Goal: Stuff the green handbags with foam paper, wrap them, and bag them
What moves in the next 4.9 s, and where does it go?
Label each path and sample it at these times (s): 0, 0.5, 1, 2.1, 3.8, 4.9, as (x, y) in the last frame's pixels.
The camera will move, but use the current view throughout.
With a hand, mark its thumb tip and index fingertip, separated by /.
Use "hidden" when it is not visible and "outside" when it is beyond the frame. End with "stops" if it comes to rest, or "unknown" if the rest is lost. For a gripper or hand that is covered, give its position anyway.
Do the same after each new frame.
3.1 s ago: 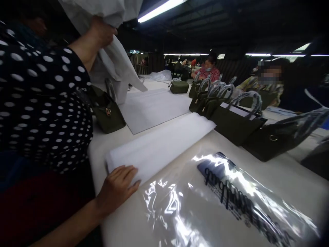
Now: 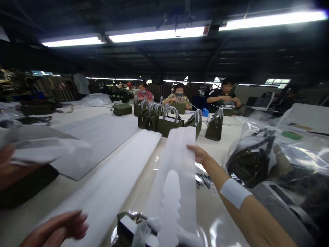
green handbag: (141, 235) (141, 235) (141, 235) (141, 235) outside outside
white foam wrapping sheet: (175, 178) (167, 160) (159, 164) (166, 209) outside (197, 174)
right hand: (187, 146)/(184, 145) (174, 162)/(166, 161) (161, 179)/(157, 151) (181, 225)/(173, 236) outside (203, 217)/(206, 215)

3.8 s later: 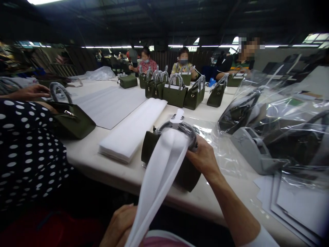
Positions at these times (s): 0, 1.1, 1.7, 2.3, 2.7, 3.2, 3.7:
green handbag: (172, 161) (181, 160) (171, 159) (169, 160) (169, 156) (172, 158) (169, 156)
white foam wrapping sheet: (159, 175) (191, 118) (191, 118) (186, 125) (182, 146) (181, 149) (181, 149)
left hand: (136, 223)/(141, 215) (183, 167)/(183, 171) (195, 119)/(197, 105) (212, 136)/(214, 132) (205, 162)/(206, 161) (202, 171)/(207, 164) (200, 174)/(209, 173)
right hand: (184, 146)/(188, 141) (191, 136)/(194, 139) (197, 172)/(195, 162) (197, 171)/(196, 161) (198, 169)/(200, 164) (212, 177)/(210, 168) (213, 171)/(213, 171)

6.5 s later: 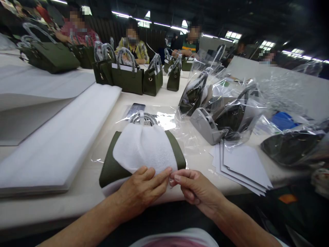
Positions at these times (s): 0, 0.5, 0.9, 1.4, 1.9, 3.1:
white foam wrapping sheet: (144, 150) (145, 150) (145, 149) (139, 155) (142, 153) (140, 159)
left hand: (159, 186)/(169, 180) (159, 186)/(171, 180) (160, 185)/(171, 179) (130, 198)/(143, 189) (95, 141)/(104, 145) (122, 181)/(115, 183)
right hand: (176, 175)/(173, 180) (173, 177)/(182, 179) (187, 172)/(187, 169) (149, 157)/(146, 149) (118, 184)/(117, 156) (132, 187)/(108, 188)

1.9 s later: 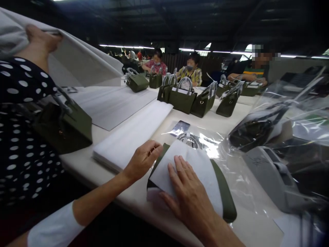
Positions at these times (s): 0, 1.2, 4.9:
left hand: (161, 149)/(162, 154) (166, 191)/(161, 190) unknown
right hand: (163, 193)/(168, 167) (177, 204)/(163, 193) (309, 218)/(309, 224)

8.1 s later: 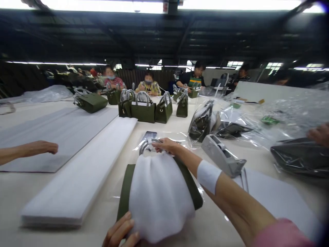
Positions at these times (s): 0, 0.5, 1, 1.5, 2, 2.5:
green handbag: (158, 192) (197, 192) (249, 191) stops
white foam wrapping sheet: (159, 196) (198, 191) (247, 184) stops
clear printed plastic bag: (164, 151) (164, 151) (162, 165) (161, 165) (159, 167) (162, 171)
left hand: (132, 237)/(135, 239) (145, 218)/(151, 205) (152, 191)/(153, 194) (144, 197)/(141, 204) (112, 206)/(121, 203) (166, 209)/(166, 197)

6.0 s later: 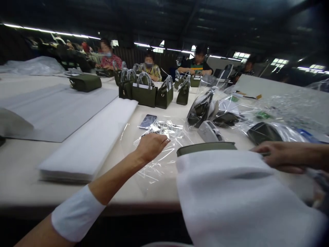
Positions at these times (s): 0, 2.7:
green handbag: (231, 192) (163, 158)
white foam wrapping sheet: (242, 202) (171, 152)
clear printed plastic bag: (157, 154) (165, 147)
left hand: (170, 141)/(164, 146) (155, 169)/(152, 176)
right hand: (254, 161)/(250, 164) (194, 170)/(190, 174)

